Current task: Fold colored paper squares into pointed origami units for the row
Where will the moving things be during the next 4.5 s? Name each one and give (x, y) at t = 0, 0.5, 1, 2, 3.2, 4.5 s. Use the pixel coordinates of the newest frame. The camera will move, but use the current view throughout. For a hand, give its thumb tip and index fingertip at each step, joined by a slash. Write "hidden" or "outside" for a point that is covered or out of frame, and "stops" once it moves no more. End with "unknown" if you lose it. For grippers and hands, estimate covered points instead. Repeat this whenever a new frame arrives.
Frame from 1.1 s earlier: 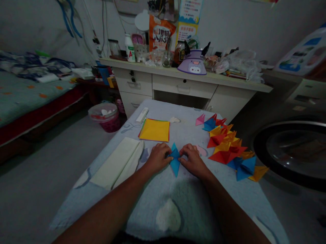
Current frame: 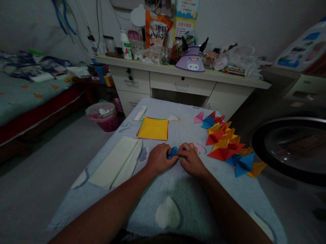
partly folded blue origami paper: (173, 152) (175, 157) (174, 157) (173, 156) (173, 159) (175, 161)
left hand: (176, 157)/(170, 156) (170, 156)/(170, 156) (172, 154)/(174, 154) stops
right hand: (181, 159)/(175, 158) (182, 151)/(179, 146) (179, 154)/(178, 154) (178, 158)/(179, 157) (179, 153)/(180, 154) (180, 153)/(180, 154)

